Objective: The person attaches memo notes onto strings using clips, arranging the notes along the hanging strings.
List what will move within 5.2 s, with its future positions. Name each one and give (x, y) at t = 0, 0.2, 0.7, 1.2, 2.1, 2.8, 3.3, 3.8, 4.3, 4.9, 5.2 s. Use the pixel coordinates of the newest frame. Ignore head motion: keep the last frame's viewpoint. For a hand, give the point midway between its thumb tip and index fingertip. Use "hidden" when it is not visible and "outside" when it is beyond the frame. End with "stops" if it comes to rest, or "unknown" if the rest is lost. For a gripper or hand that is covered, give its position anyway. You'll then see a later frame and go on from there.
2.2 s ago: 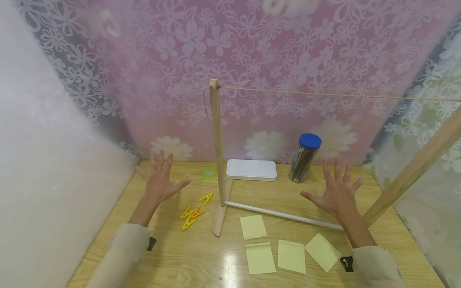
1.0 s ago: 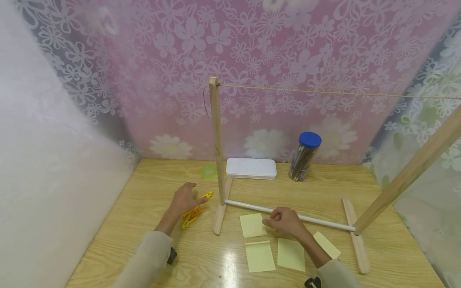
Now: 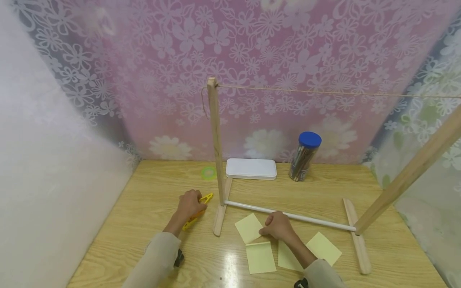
yellow memo note: (249, 228) (249, 227) (252, 215) (255, 200) (255, 152) (245, 119) (240, 109) (236, 109) stops
yellow clothespin: (207, 198) (206, 197) (202, 189) (195, 163) (198, 98) (221, 76) (230, 84) (233, 86) stops
left hand: (209, 201) (208, 200) (207, 187) (204, 163) (205, 94) (227, 67) (236, 71) (239, 78) stops
right hand: (269, 230) (266, 227) (271, 218) (275, 204) (269, 161) (258, 128) (251, 120) (247, 118) (247, 121) stops

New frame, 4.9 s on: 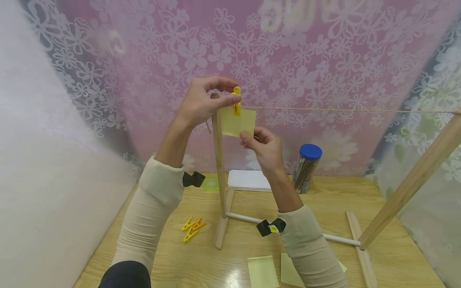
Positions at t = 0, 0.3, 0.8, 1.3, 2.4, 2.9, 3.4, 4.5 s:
yellow memo note: (263, 272) (263, 272) (263, 272) (263, 272) (262, 272) (263, 269) (261, 264) (266, 225)
yellow clothespin: (187, 225) (187, 225) (187, 225) (187, 225) (188, 221) (187, 219) (186, 216) (196, 172)
left hand: (243, 93) (242, 94) (200, 109) (189, 178) (194, 222) (193, 220) (195, 217) (202, 170)
right hand: (247, 133) (250, 133) (274, 157) (274, 205) (268, 260) (271, 257) (271, 254) (282, 224)

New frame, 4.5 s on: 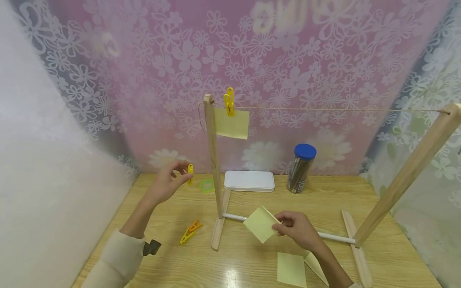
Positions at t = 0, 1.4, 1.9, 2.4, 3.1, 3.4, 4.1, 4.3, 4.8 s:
yellow memo note: (261, 224) (276, 142) (274, 131) (271, 126) (268, 129) stops
yellow clothespin: (190, 173) (245, 98) (265, 98) (268, 102) (269, 108) stops
left hand: (197, 170) (249, 98) (267, 95) (273, 99) (275, 105) (274, 102) (240, 113) (225, 136) (203, 172)
right hand: (277, 224) (286, 155) (284, 143) (281, 139) (280, 141) (279, 141) (283, 147) (286, 151) (297, 185)

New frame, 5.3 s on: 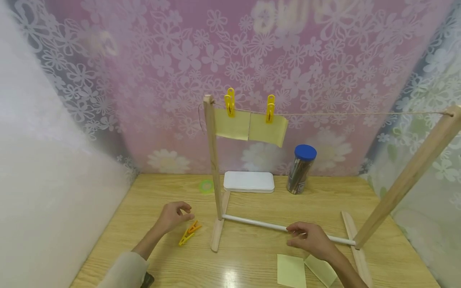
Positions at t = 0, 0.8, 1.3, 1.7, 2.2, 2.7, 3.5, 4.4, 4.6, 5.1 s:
yellow memo note: (291, 270) (290, 271) (290, 270) (286, 258) (287, 240) (289, 217) (303, 171) (312, 140) (312, 137) (309, 136)
orange clothespin: (194, 228) (195, 226) (196, 224) (195, 217) (198, 201) (202, 179) (262, 128) (309, 112) stops
left hand: (198, 212) (203, 226) (204, 224) (203, 217) (207, 200) (208, 174) (266, 126) (314, 106) (314, 108) (317, 110)
right hand: (292, 234) (294, 264) (294, 262) (298, 253) (300, 240) (301, 218) (314, 177) (320, 147) (320, 144) (317, 143)

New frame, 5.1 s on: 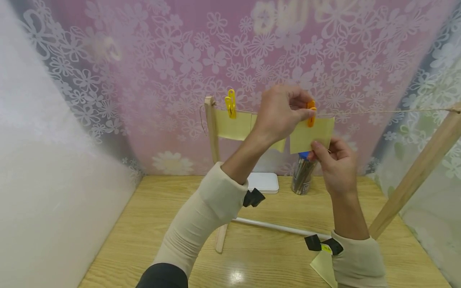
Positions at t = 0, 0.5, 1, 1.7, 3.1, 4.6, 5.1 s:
yellow memo note: (323, 268) (323, 268) (323, 268) (323, 268) (326, 268) (336, 202) (342, 176)
yellow clothespin: (189, 240) (189, 240) (189, 240) (189, 240) (192, 234) (258, 180) (317, 143)
left hand: (318, 109) (318, 101) (291, 111) (217, 184) (198, 234) (264, 181) (321, 144)
right hand: (319, 142) (319, 142) (320, 147) (325, 185) (334, 263) (347, 208) (355, 184)

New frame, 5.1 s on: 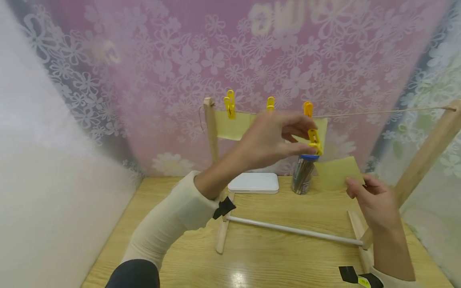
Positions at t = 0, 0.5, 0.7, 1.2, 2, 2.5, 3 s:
yellow memo note: (339, 174) (350, 157) (351, 152) (352, 140) stops
yellow clothespin: (315, 142) (343, 110) (346, 107) (352, 111) (351, 113) stops
left hand: (319, 143) (348, 110) (353, 104) (359, 105) (357, 108) (355, 113) (358, 106)
right hand: (353, 182) (363, 166) (364, 161) (363, 150) (360, 146) (362, 144) (363, 149)

